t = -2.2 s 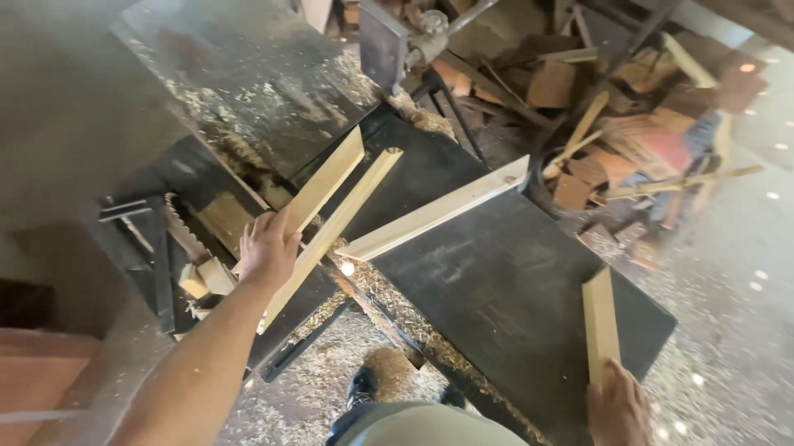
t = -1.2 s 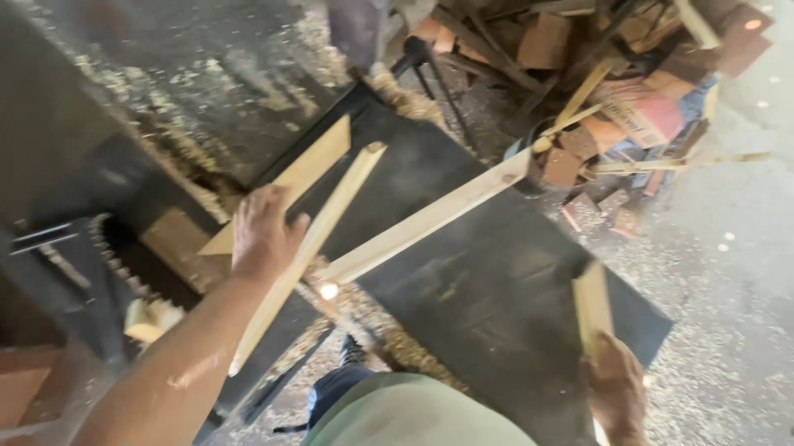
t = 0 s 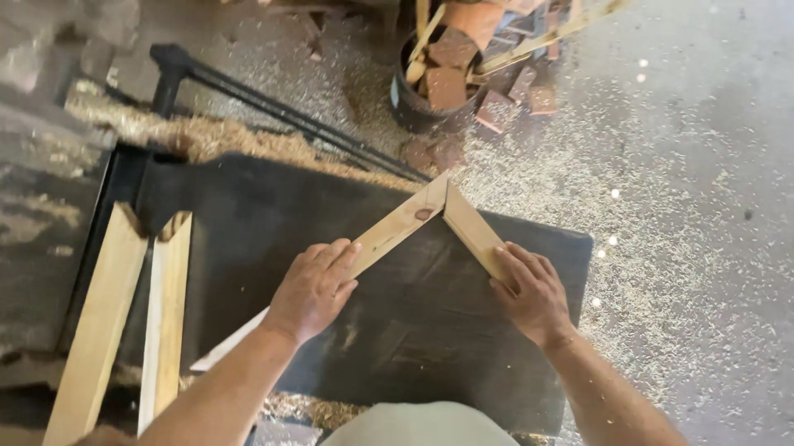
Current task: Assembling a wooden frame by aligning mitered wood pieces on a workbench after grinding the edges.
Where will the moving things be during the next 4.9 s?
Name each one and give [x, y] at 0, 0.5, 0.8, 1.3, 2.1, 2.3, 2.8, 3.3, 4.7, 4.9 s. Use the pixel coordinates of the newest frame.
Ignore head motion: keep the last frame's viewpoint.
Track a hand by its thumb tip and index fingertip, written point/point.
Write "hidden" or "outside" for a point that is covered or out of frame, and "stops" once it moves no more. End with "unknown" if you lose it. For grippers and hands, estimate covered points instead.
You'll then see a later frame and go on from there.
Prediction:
long mitered wood piece with a large knot: [329, 273] [335, 263] [335, 262] [335, 261] [361, 251] [362, 249] [363, 252] [364, 255] [359, 261] [359, 262]
short mitered wood piece: [499, 258] [505, 258] [504, 261] [501, 261] [502, 268] [503, 266] [504, 269] [505, 270] [507, 275] [507, 277]
left hand: [354, 286]/[360, 246] [363, 275]/[372, 241] [363, 275]/[373, 241] [404, 252]/[403, 205] [434, 218]/[446, 179] stops
right hand: [491, 282]/[496, 250] [500, 279]/[508, 249] [502, 281]/[510, 250] [477, 242]/[485, 199] [467, 216]/[469, 174] [464, 213]/[467, 168] [463, 215]/[469, 172] [463, 220]/[470, 163] stops

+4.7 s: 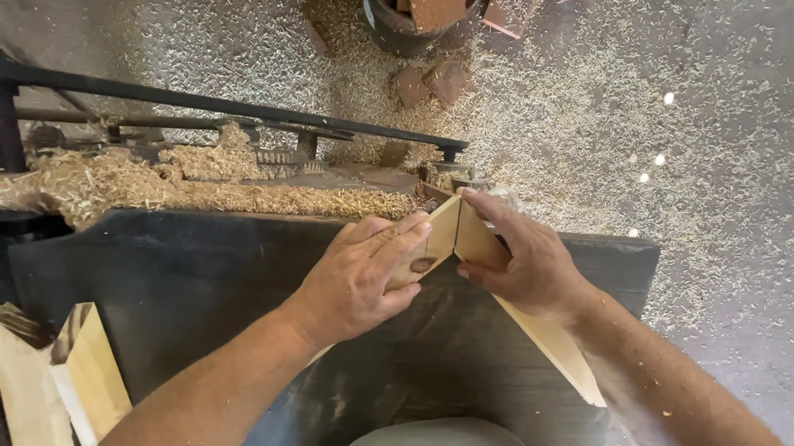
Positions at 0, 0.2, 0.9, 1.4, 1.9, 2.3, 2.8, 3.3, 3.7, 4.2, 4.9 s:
long mitered wood piece with a large knot: [333, 318] [332, 319] [324, 332] [324, 334] [324, 327] [329, 317] [295, 348] stops
long mitered wood piece with a small knot: [96, 384] [96, 384] [96, 384] [96, 384] [96, 384] [96, 384] [96, 384] [96, 384] [96, 384] [167, 426] [176, 409]
left hand: [416, 285]/[429, 229] [416, 286]/[428, 229] [414, 287]/[438, 227] [419, 289]/[439, 234] [423, 295]/[433, 245] [424, 304]/[427, 239] [398, 362]/[384, 278] outside outside outside outside
right hand: [464, 271]/[466, 188] [465, 271]/[466, 193] [469, 270]/[466, 194] [464, 269]/[467, 195] [460, 276]/[467, 195] [457, 279]/[470, 188] [484, 306]/[509, 219] [661, 432]/[676, 354] outside outside outside

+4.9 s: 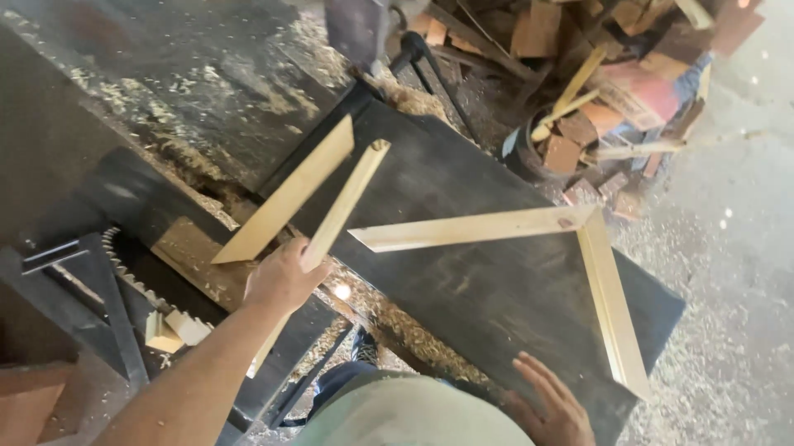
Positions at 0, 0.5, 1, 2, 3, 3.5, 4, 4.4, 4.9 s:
long mitered wood piece with a small knot: [316, 254] [282, 225] [413, 387] [471, 393] [472, 409] [468, 408] [468, 409] [469, 408] [463, 419]
left hand: [329, 267]/[305, 246] [316, 259]/[304, 259] [467, 403]/[472, 378] [510, 426]/[529, 391] outside/[551, 426] outside/[534, 430] stops
right hand: [511, 398]/[515, 362] [541, 433]/[546, 402] outside/[614, 425] [638, 443]/[645, 426] [665, 431]/[670, 399] [672, 418]/[666, 404] [676, 418]/[665, 408] [679, 420]/[667, 410] [675, 428]/[671, 404]

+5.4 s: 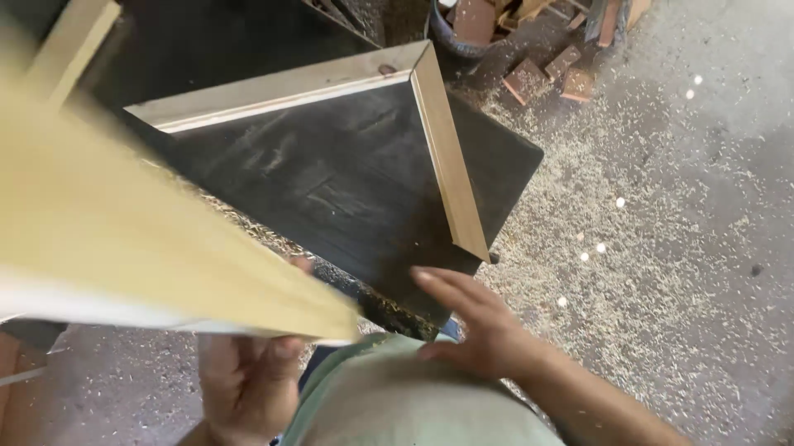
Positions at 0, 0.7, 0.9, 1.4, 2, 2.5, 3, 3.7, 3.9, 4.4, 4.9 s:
long mitered wood piece with a small knot: [174, 254] [307, 306] [308, 303] [326, 306] [331, 297] stops
left hand: [291, 345]/[256, 281] [299, 313]/[315, 303] [307, 312]/[323, 306] [325, 314]/[338, 306] [332, 305]/[345, 315] [332, 299]/[343, 316] [332, 299]/[347, 316] [397, 290]/[409, 272] stops
right hand: [422, 354]/[424, 277] [439, 298]/[435, 271] [460, 285]/[462, 257] [474, 272]/[471, 247] [477, 267]/[472, 250] [478, 266]/[471, 250] [480, 267]/[471, 250] [484, 263]/[473, 256] stops

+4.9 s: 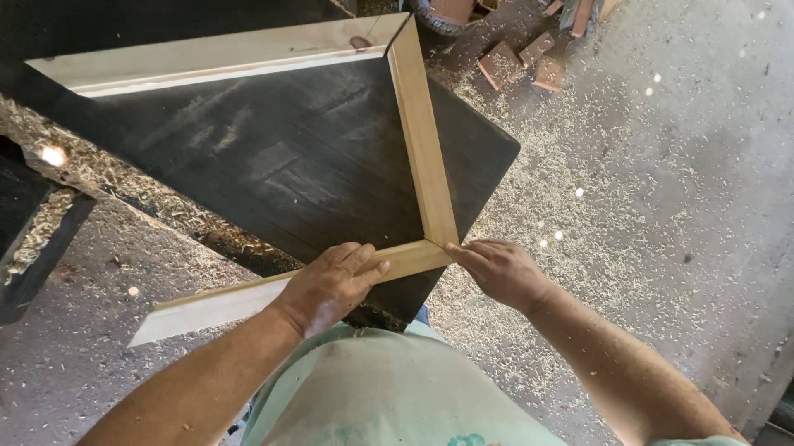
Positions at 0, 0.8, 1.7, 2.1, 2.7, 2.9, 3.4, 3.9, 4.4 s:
long mitered wood piece with a small knot: [294, 289] [293, 285] [320, 288] [323, 289] [302, 289] [300, 287] [301, 287] [291, 289] [290, 290]
right hand: [461, 260]/[446, 252] [454, 261]/[447, 252] [465, 264]/[458, 246] [465, 261]/[457, 247] [454, 261]/[446, 249] [453, 261]/[445, 249] [451, 261]/[444, 248] [451, 262]/[442, 246] [444, 264]/[443, 248]

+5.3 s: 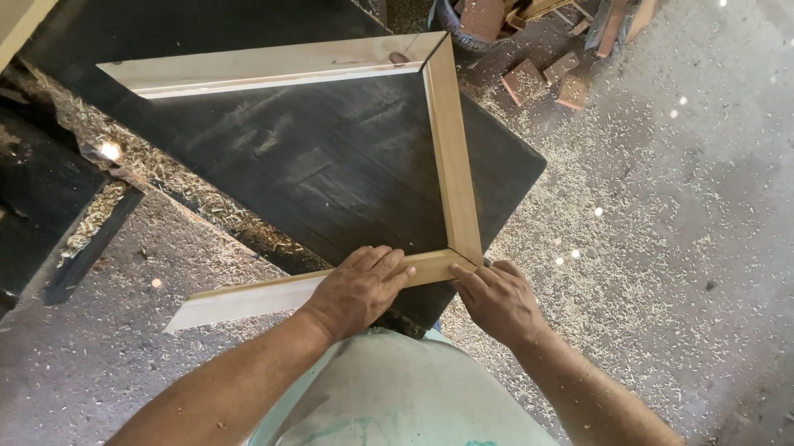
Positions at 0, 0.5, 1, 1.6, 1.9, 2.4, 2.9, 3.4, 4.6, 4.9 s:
long mitered wood piece with a large knot: [278, 66] [278, 66] [278, 66] [278, 66] [278, 66] [278, 66] [278, 66] [278, 66] [331, 53] [334, 55]
short mitered wood piece: [453, 149] [448, 156] [468, 161] [449, 159] [450, 158] [451, 155] [452, 135] [479, 124] [494, 125] [496, 121]
long mitered wood piece with a small knot: [320, 289] [325, 291] [319, 293] [313, 283] [306, 287] [288, 290] [230, 219] [265, 164] [305, 134] [305, 134]
left hand: [398, 290]/[408, 272] [326, 321]/[330, 290] [265, 328]/[264, 287] [256, 319]/[267, 270] [251, 319]/[261, 272] [227, 322]/[243, 276] [143, 269]/[135, 221] [191, 194]/[184, 149] [339, 77]/[342, 30] [340, 79]/[344, 30]
right hand: [454, 281]/[455, 271] [451, 293]/[449, 274] [475, 268]/[470, 261] [443, 281]/[442, 272] [437, 283]/[441, 271] [436, 281]/[448, 258] [451, 214]/[488, 179] [477, 189]/[510, 155] [489, 188]/[518, 151] [489, 188]/[519, 150]

